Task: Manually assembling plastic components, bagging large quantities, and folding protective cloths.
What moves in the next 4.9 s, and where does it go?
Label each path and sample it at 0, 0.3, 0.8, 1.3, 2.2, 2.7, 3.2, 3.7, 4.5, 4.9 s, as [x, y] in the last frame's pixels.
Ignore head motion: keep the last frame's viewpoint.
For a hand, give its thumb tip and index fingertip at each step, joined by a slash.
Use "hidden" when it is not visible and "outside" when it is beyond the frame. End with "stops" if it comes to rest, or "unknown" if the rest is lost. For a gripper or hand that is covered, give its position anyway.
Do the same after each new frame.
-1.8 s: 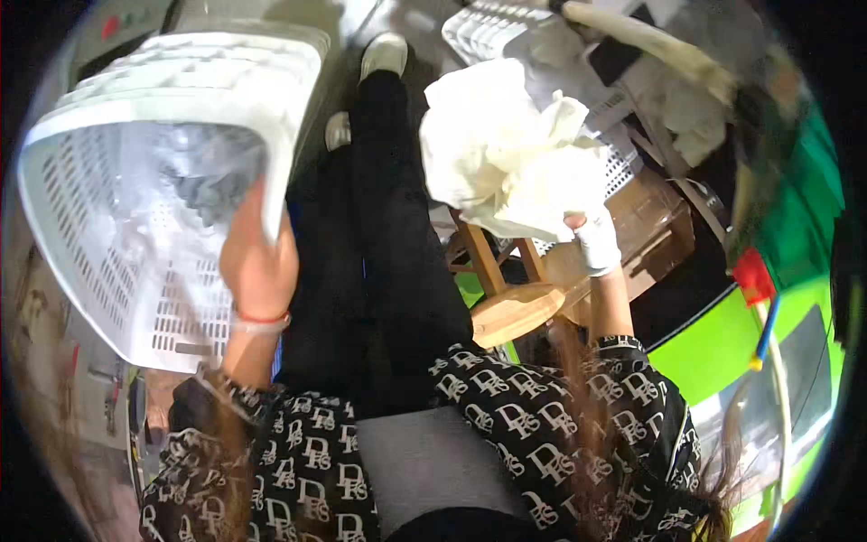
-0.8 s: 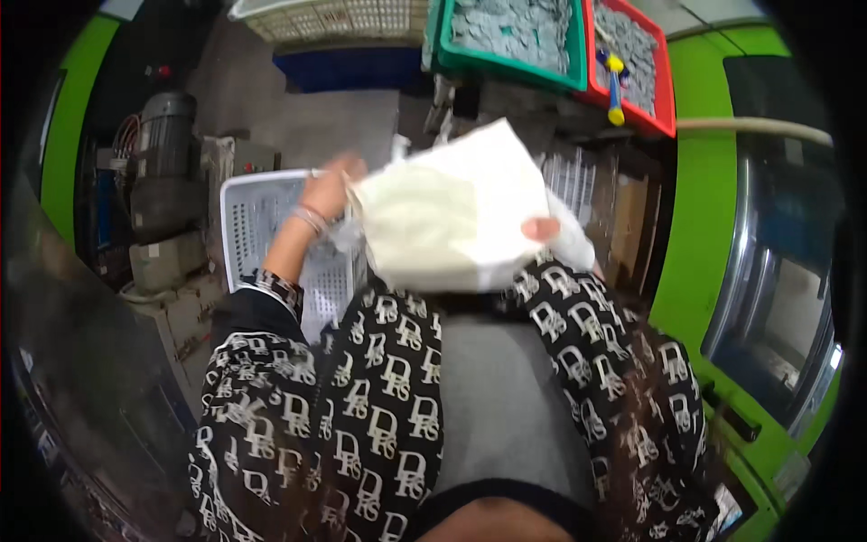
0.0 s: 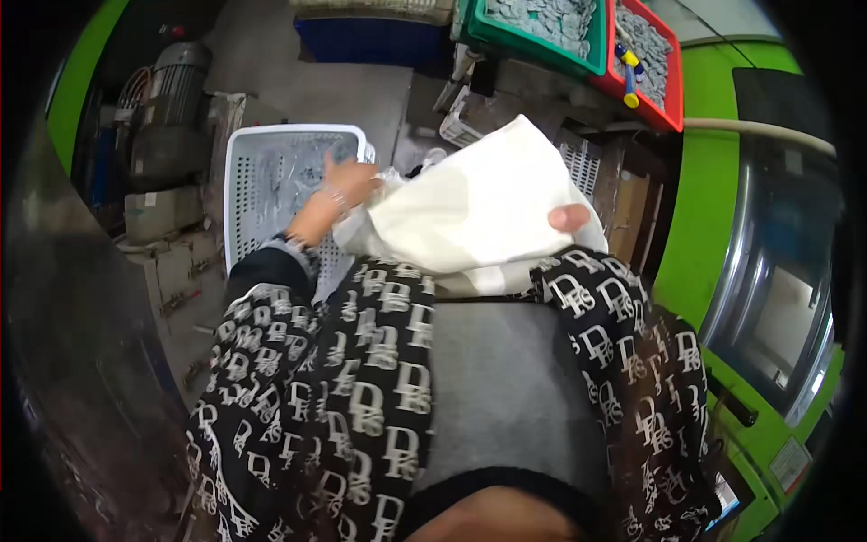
smooth folded white cloth: [481, 201] [482, 184] [508, 151] [664, 209] [595, 374] [555, 281] [658, 312] stops
large wrinkled white cloth: [363, 224] [364, 209] [446, 199] [457, 161] [522, 134] [563, 179] [641, 187] [647, 228] [637, 223] [641, 201]
left hand: [384, 187]/[380, 172] [444, 159]/[468, 167] [483, 220]/[488, 204] [471, 142]/[467, 141] [540, 123]/[543, 132] [589, 162]/[582, 167] [668, 148]/[662, 152] [692, 165]/[677, 188] [673, 272]/[666, 271] [698, 212]/[701, 204]
right hand: [549, 205]/[508, 147] [560, 175]/[504, 143] [504, 174]/[504, 159] [685, 261]/[668, 243] [584, 387]/[581, 391] [497, 239]/[512, 246] [625, 259]/[634, 260] [677, 299]/[672, 277] [643, 252]/[668, 240] [654, 276]/[661, 274]

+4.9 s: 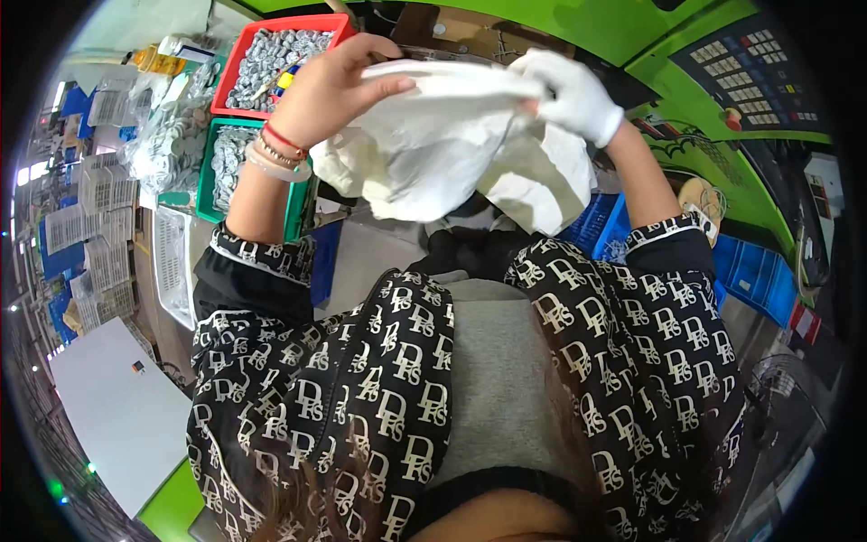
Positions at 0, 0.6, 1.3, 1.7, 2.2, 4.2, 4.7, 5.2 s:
large wrinkled white cloth: [420, 142] [520, 55] [540, 173] [560, 160] [539, 169] [640, 87] [585, 57] [609, 158]
left hand: [405, 85]/[398, 64] [387, 50]/[407, 32] [473, 220]/[488, 210] [472, 172]/[483, 165] [454, 187]/[457, 183] unknown
right hand: [525, 102]/[524, 85] [641, 98]/[637, 72] [605, 251]/[608, 241] [642, 244]/[651, 242] [593, 265]/[591, 256] [768, 222]/[756, 177] [729, 136]/[732, 121] [707, 246]/[715, 234]

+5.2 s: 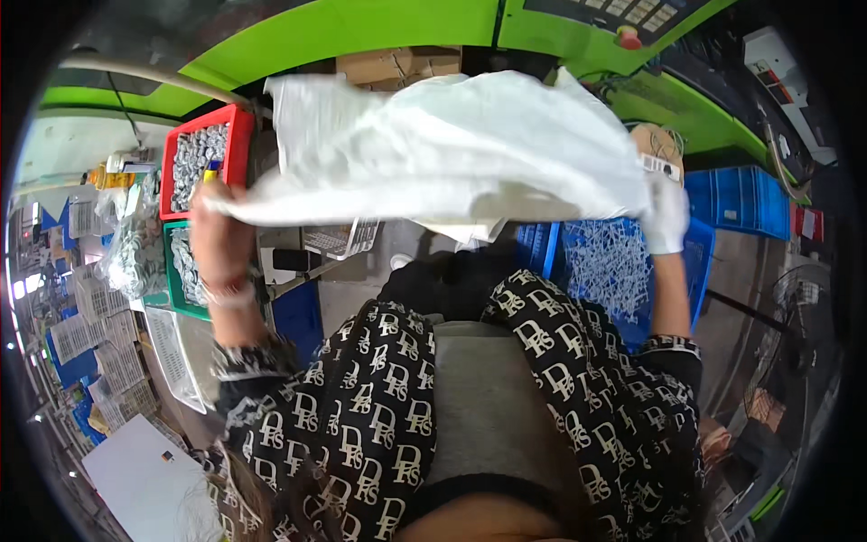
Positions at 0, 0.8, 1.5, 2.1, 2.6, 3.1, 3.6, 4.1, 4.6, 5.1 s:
large wrinkled white cloth: [454, 152] [444, 171] [488, 151] [455, 211] [466, 234] [448, 175] [454, 186] [452, 188] [422, 186] [453, 176]
left hand: [227, 189]/[229, 191] [424, 206]/[434, 193] [279, 193]/[286, 175] [369, 312]/[371, 311] [394, 369]/[398, 373] [349, 188]/[357, 185] [392, 198]/[412, 202] [399, 190]/[418, 190] [350, 192]/[351, 189] [492, 198]/[491, 186]
right hand: [647, 194]/[651, 177] [512, 262]/[515, 241] [673, 250]/[667, 220] [589, 313]/[590, 309] [550, 300]/[557, 300] [557, 141]/[557, 131] [478, 197]/[477, 173] unknown

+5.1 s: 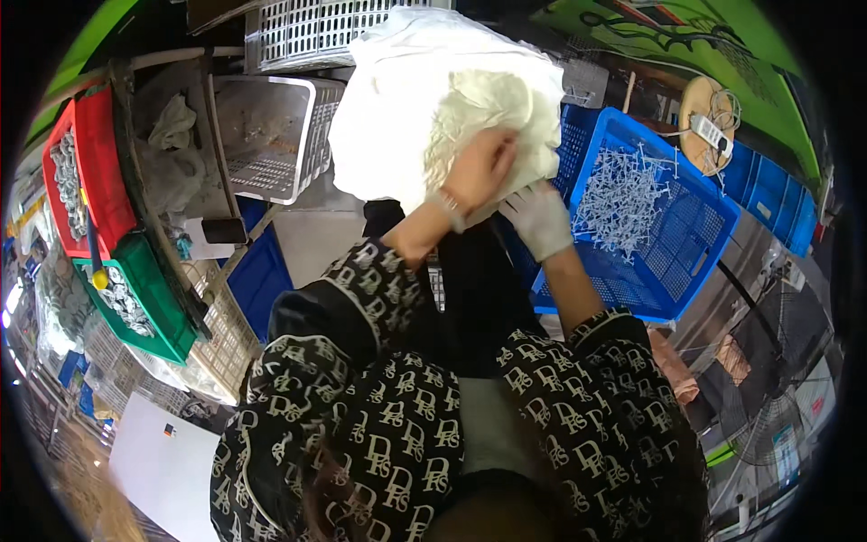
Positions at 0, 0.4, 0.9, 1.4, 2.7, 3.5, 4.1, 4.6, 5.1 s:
smooth folded white cloth: hidden hidden hidden [349, 169] [379, 134] [351, 124] [448, 109] stops
large wrinkled white cloth: [444, 111] [451, 128] [434, 124] [440, 128] [652, 138] [533, 80] [615, 189] [649, 225] [654, 173]
left hand: [511, 157]/[510, 133] [415, 163]/[403, 165] [410, 170]/[403, 169] [423, 205]/[417, 181] [400, 164]/[367, 137] [398, 219]/[400, 181] [483, 194]/[507, 168] [515, 145]/[508, 103] [498, 146]/[487, 103]
right hand: [523, 176]/[510, 160] [531, 200]/[528, 178] [438, 111]/[438, 76] [451, 27]/[448, 13] [626, 226]/[649, 170] [486, 181]/[507, 155] [653, 232]/[655, 229] [717, 258]/[723, 239] [631, 239]/[647, 206]

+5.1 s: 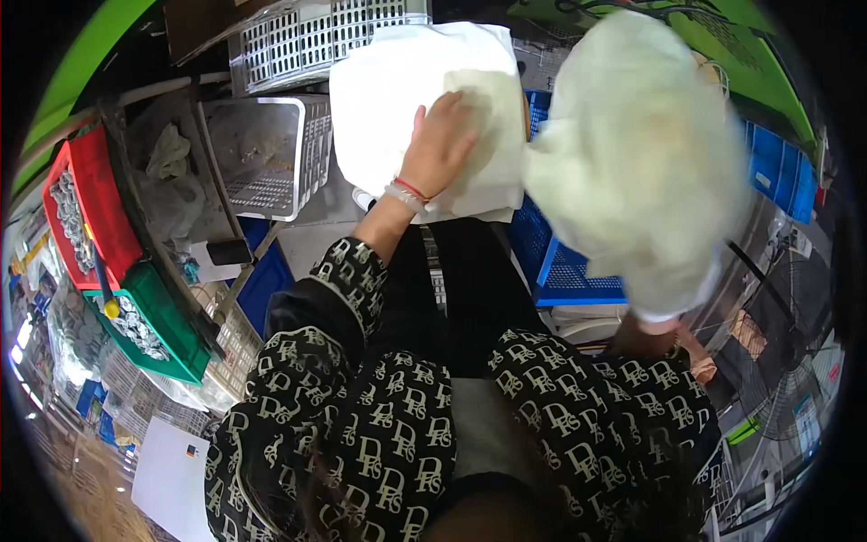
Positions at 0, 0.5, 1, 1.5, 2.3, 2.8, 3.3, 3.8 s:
large wrinkled white cloth: [637, 156] [442, 124] [423, 191] [434, 110] [541, 122] [434, 124] [433, 119] [441, 108]
left hand: [480, 145]/[466, 104] [375, 152]/[379, 133] [302, 241]/[328, 211] [332, 150]/[357, 129] outside [361, 128]/[339, 125] [361, 136]/[326, 122] [450, 155]/[417, 114]
right hand: [620, 224]/[633, 189] [458, 82]/[450, 52] [641, 151]/[618, 119] [537, 208]/[534, 180] [526, 281]/[526, 256] [462, 126]/[469, 86] [532, 69]/[560, 50] [444, 108]/[440, 72]

